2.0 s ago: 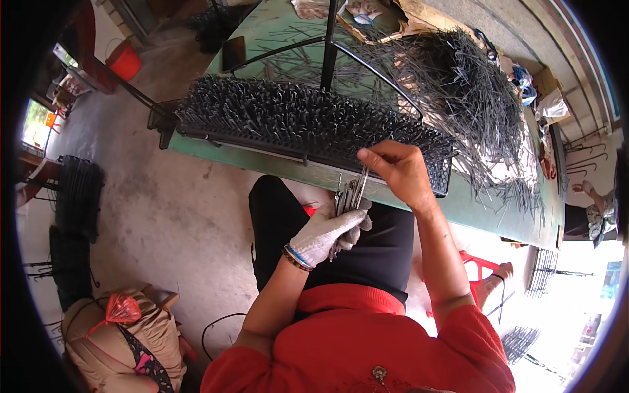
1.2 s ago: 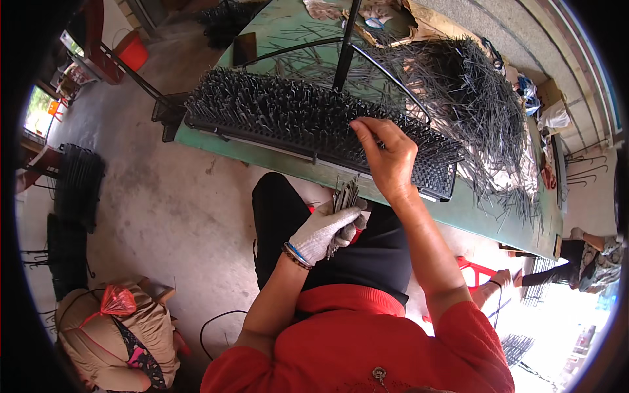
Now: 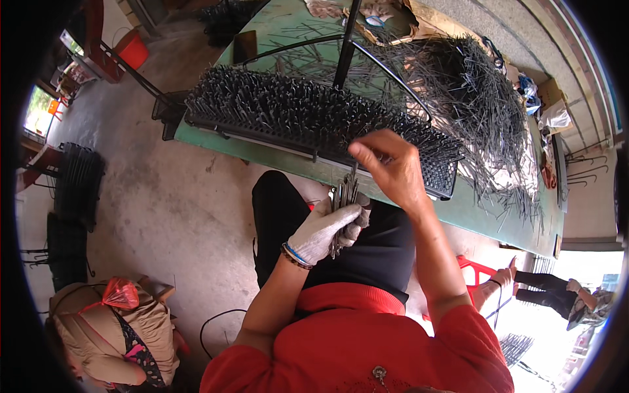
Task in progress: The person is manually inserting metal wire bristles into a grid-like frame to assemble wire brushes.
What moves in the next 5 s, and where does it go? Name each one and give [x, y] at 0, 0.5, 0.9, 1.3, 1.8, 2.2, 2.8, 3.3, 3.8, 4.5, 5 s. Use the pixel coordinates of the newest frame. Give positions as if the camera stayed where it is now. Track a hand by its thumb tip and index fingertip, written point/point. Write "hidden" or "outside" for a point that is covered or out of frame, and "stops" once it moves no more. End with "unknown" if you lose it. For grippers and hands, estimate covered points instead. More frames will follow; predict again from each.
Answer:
bundle of metal wires: [343, 201] [347, 202] [344, 202] [345, 203] [345, 203] [346, 204] [346, 203] [345, 203] [348, 207] [361, 207] [351, 205]
left hand: [356, 207]/[364, 204] [358, 204]/[364, 202] [356, 204]/[363, 205] [356, 206]/[364, 206] [357, 207]/[364, 206] [357, 208]/[364, 207] [357, 206]/[364, 206] [358, 206]/[364, 207] [358, 208]/[369, 207] [373, 215]/[381, 212] [361, 208]/[368, 209]
right hand: [356, 149]/[360, 145] [385, 135]/[381, 137] [384, 125]/[386, 120] [376, 135]/[379, 128] [376, 138]/[376, 132] [377, 131]/[380, 124] [367, 142]/[369, 131] [369, 141]/[370, 132] [370, 148]/[374, 135] [385, 173]/[384, 174] [394, 139]/[404, 122]

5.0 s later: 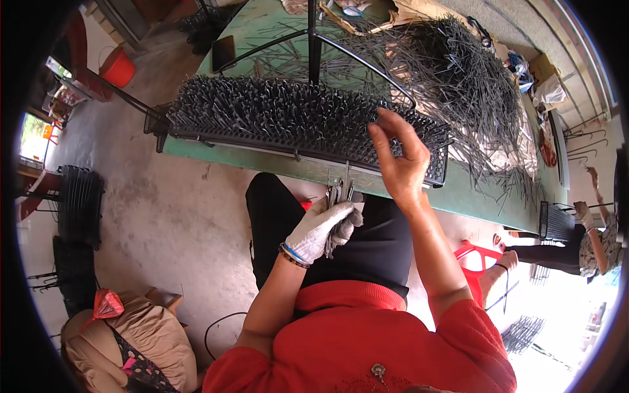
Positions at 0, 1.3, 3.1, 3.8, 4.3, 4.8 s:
bundle of metal wires: [338, 201] [340, 198] [341, 198] [324, 188] [356, 195] [375, 205]
left hand: [348, 204]/[356, 204] [350, 203]/[360, 201] [354, 201]/[362, 201] [346, 187]/[354, 182] [371, 205]/[377, 197] [387, 215]/[391, 211]
right hand: [374, 130]/[382, 111] [363, 151]/[362, 139] [365, 144]/[366, 135] [385, 189]/[363, 178] [389, 201]/[372, 195] [399, 188]/[395, 185]

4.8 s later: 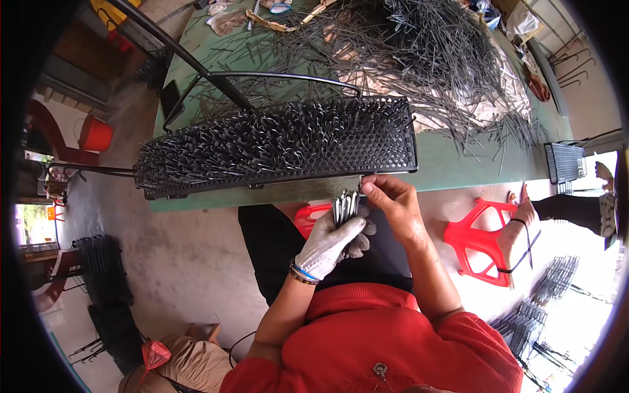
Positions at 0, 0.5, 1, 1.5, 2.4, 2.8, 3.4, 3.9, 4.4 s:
bundle of metal wires: [345, 212] [352, 208] [345, 200] [348, 210] [334, 205] [336, 206] [337, 205] [333, 203] [335, 208]
left hand: [359, 220]/[365, 213] [364, 220]/[372, 211] [357, 207]/[363, 206] [357, 217]/[364, 218] [343, 207]/[351, 207] [349, 216]/[354, 211] [347, 213]/[355, 208] [345, 211]/[354, 207] [345, 217]/[353, 211]
right hand: [365, 188]/[362, 185] [391, 135]/[398, 115] [344, 131]/[343, 118] [349, 135]/[343, 124] [354, 137]/[361, 110] [335, 140]/[331, 124] [335, 145]/[331, 132] [345, 172]/[344, 168] [327, 136]/[327, 129]

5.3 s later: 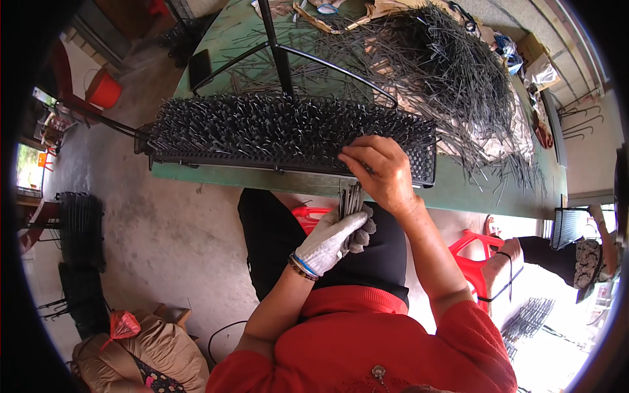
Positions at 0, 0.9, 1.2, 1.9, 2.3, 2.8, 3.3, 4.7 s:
right hand: [349, 157]/[350, 149] [351, 149]/[354, 141] [352, 148]/[350, 139] [351, 154]/[342, 145] [357, 154]/[350, 141] [367, 170]/[369, 174] [377, 132]/[378, 128] [364, 181]/[368, 177]

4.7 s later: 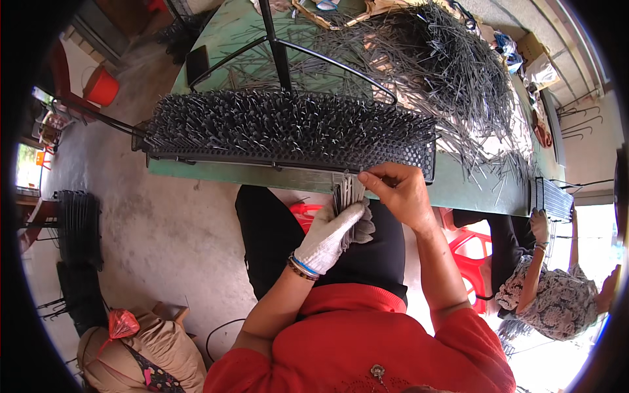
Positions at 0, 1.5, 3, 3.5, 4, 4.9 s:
right hand: [364, 178]/[367, 174] [370, 179]/[368, 174] [365, 148]/[364, 136] [366, 148]/[367, 141] [362, 164]/[364, 157] [360, 138]/[361, 128]

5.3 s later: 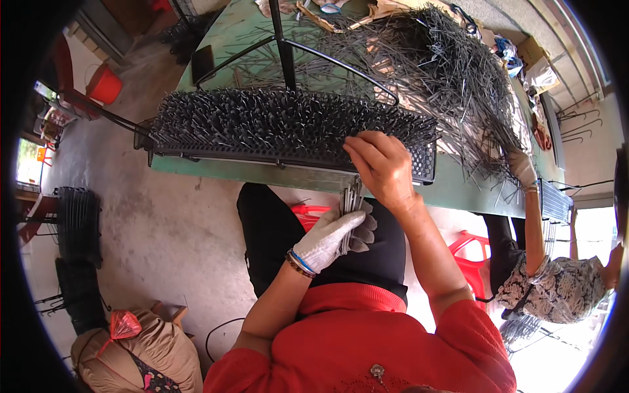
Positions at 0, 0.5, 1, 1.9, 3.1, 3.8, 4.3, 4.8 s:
right hand: [353, 152]/[353, 141] [363, 184]/[365, 180] [389, 167]/[386, 172] [387, 134]/[387, 130] [379, 143]/[382, 135] [376, 147]/[378, 136] [374, 152]/[377, 136] [375, 152]/[378, 137]

